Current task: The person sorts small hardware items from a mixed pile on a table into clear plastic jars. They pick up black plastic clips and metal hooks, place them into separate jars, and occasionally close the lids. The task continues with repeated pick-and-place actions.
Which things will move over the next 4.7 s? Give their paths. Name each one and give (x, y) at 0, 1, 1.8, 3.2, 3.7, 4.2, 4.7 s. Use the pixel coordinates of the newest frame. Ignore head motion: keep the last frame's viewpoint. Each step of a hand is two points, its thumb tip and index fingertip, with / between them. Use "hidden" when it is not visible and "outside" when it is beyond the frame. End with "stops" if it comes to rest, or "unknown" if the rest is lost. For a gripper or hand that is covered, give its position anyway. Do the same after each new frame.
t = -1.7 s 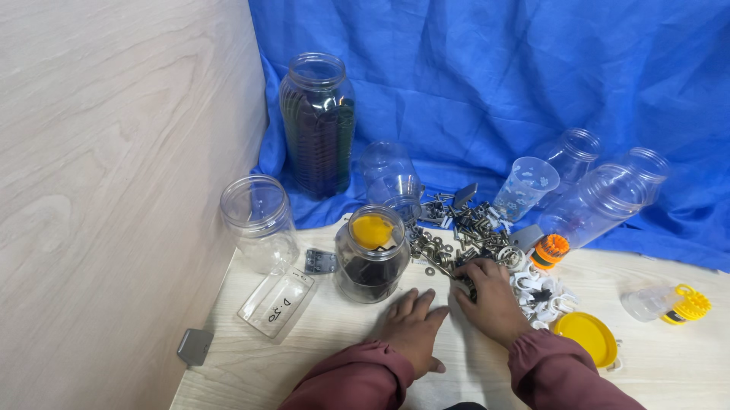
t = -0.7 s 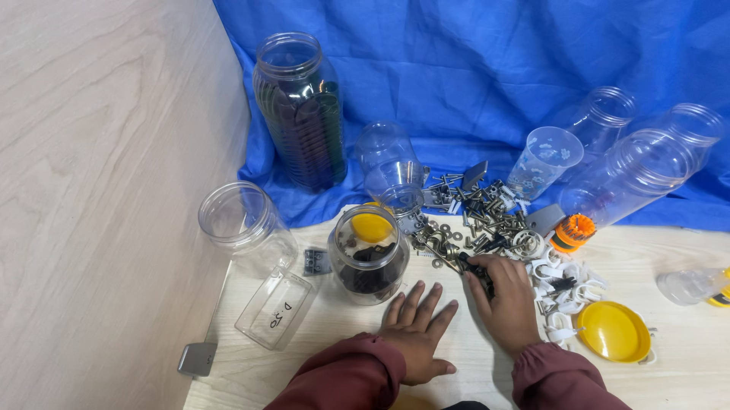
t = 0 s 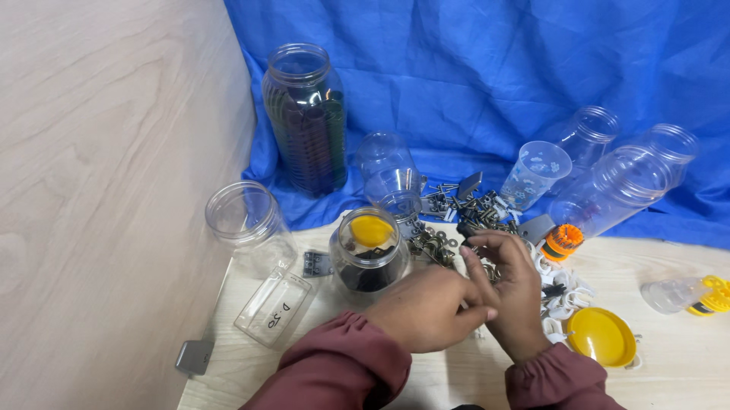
black plastic clip: (468, 231) (361, 231) (369, 231) hidden hidden hidden hidden
left hand: (489, 319)/(469, 321) (354, 233)/(364, 220) (364, 242)/(373, 225) (479, 291)/(488, 282) (479, 266)/(485, 229) (475, 252)/(460, 222) (475, 254)/(461, 217)
right hand: (465, 257)/(473, 245) (374, 248)/(370, 236) (379, 253)/(370, 238) (504, 324)/(501, 317) (500, 303)/(495, 293) (493, 288)/(490, 280) (491, 295)/(486, 287)

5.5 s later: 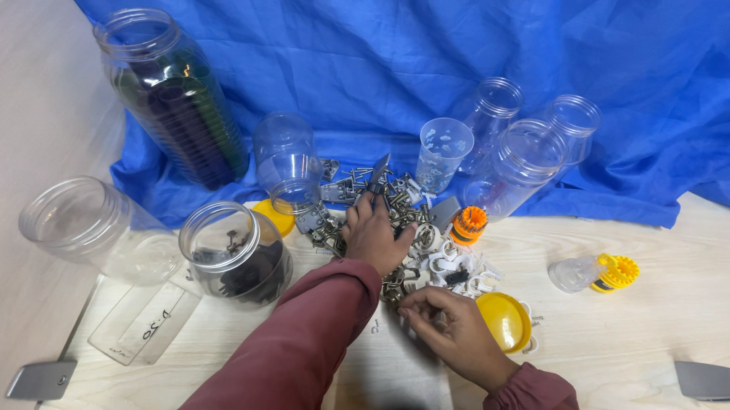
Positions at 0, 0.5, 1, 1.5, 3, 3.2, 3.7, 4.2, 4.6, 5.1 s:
black plastic clip: (375, 189) (373, 198) (370, 242) hidden (363, 278) (355, 271) (321, 248) (199, 251) (212, 249) (223, 259)
left hand: (414, 227)/(377, 198) (430, 268)/(378, 203) (416, 340)/(376, 248) (357, 321)/(337, 256) (344, 352)/(337, 326) (349, 334)/(349, 325) (309, 286)/(303, 279) (215, 262)/(198, 235) (212, 254)/(213, 228) (222, 253)/(204, 218)
right hand: (407, 316)/(405, 309) (422, 310)/(423, 276) (394, 297)/(409, 244) (344, 288)/(338, 244) (365, 291)/(376, 274) (358, 285)/(371, 260) (335, 262)/(344, 221) (248, 262)/(258, 218) (247, 264)/(257, 231) (241, 265)/(238, 236)

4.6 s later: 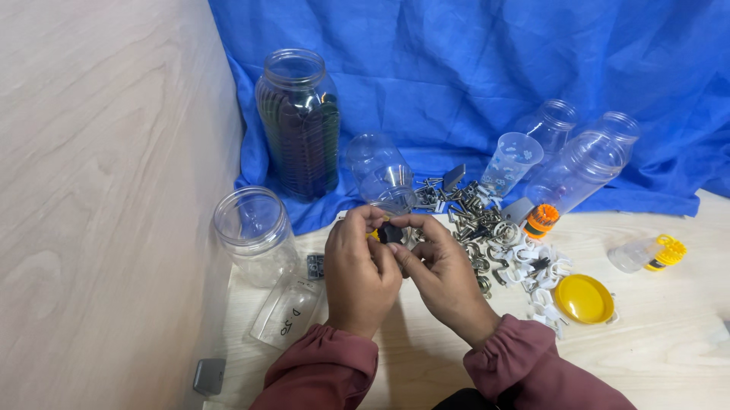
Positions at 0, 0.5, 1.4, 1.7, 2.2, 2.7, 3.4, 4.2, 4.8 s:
left hand: (377, 241)/(379, 217) (376, 241)/(364, 211) (421, 268)/(424, 254) (472, 297)/(486, 287) (471, 308)/(465, 270) (476, 300)/(454, 261) (478, 295)/(454, 256) (473, 278)/(460, 245) (464, 268)/(456, 257)
right hand: (395, 251)/(397, 223) (397, 250)/(390, 226) (469, 282)/(469, 269) (489, 314)/(482, 306) (500, 352)/(487, 346) (487, 344)/(483, 328) (492, 332)/(493, 324) (489, 319)/(488, 315) (485, 310)/(482, 304)

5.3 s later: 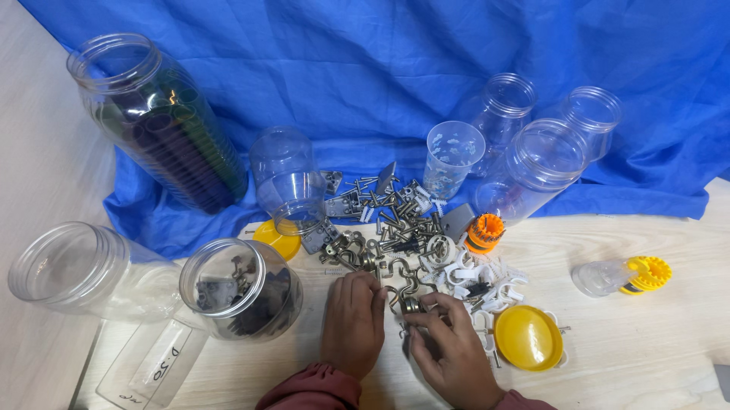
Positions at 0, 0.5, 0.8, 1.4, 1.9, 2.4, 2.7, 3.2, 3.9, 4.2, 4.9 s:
clear plastic jar: (287, 180) (287, 180) (287, 180) (287, 180) (308, 178) (415, 265) (417, 331) (401, 327) (421, 342) (441, 342) (426, 321)
bunch of metal hooks: (412, 306) (440, 327) (431, 326) (419, 340) (420, 340) (424, 333) (424, 325) (394, 357) (437, 277) (455, 243) (445, 280)
left hand: (383, 292)/(376, 288) (434, 324)/(427, 315) (425, 315)/(421, 312) (373, 244)/(341, 198) (406, 205)/(343, 182) (441, 259)/(413, 280) (422, 265)/(401, 313) (403, 259)/(382, 310) (423, 285)/(406, 320) (446, 307)/(424, 329) (459, 339)/(401, 253)
right hand: (413, 335)/(409, 315) (434, 336)/(433, 301) (431, 336)/(430, 310) (430, 342)/(422, 324) (429, 342)/(422, 324) (432, 337)/(424, 315) (430, 326)/(425, 308) (403, 362)/(391, 346) (424, 266)/(410, 249) (456, 252)/(443, 235) (462, 280)/(444, 251)

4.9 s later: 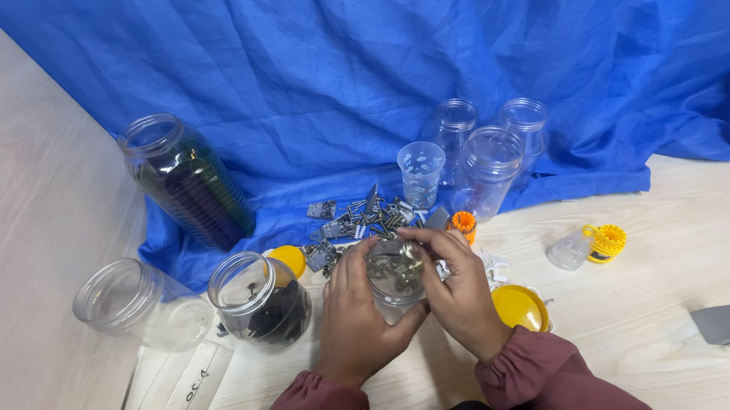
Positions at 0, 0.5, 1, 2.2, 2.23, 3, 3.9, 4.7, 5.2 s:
clear plastic jar: (395, 287) (395, 305) (390, 307) (388, 310) (388, 311) (383, 293) stops
bunch of metal hooks: (409, 257) (388, 270) (377, 279) hidden hidden hidden hidden hidden hidden
left hand: (426, 303)/(371, 240) (390, 277)/(385, 252) (359, 282)/(372, 257) (356, 282)/(370, 265) (358, 281)/(371, 265) (371, 305)/(369, 284) (353, 278)/(348, 251) (346, 297)/(340, 269) (346, 305)/(339, 274)
right hand: (422, 255)/(404, 233) (393, 276)/(394, 259) (386, 277)/(382, 263) (379, 277)/(381, 270) (380, 277)/(382, 268) (474, 255)/(475, 248) (429, 292)/(421, 266) (426, 278)/(419, 265) (432, 273)/(427, 254)

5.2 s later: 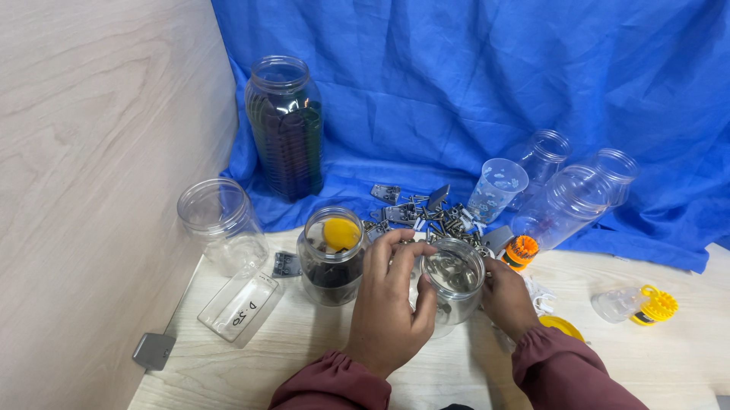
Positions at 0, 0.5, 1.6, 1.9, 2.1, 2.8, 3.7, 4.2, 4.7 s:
curved metal hook: hidden (495, 240) (448, 276) (446, 282) (447, 282) hidden hidden hidden hidden
left hand: (426, 282)/(428, 251) (444, 272)/(444, 244) (447, 304)/(442, 257) (450, 312)/(445, 259) (452, 315)/(443, 260) (456, 313)/(447, 260) (405, 223)/(417, 218) (422, 225)/(422, 211) (414, 247)/(425, 240)
right hand: (475, 282)/(473, 262) (506, 242)/(505, 231) (458, 280)/(462, 268) (457, 279)/(458, 267) (455, 277)/(457, 268) (453, 278)/(455, 269) (517, 227)/(518, 226) (455, 259)/(454, 242) (432, 251)/(430, 239)

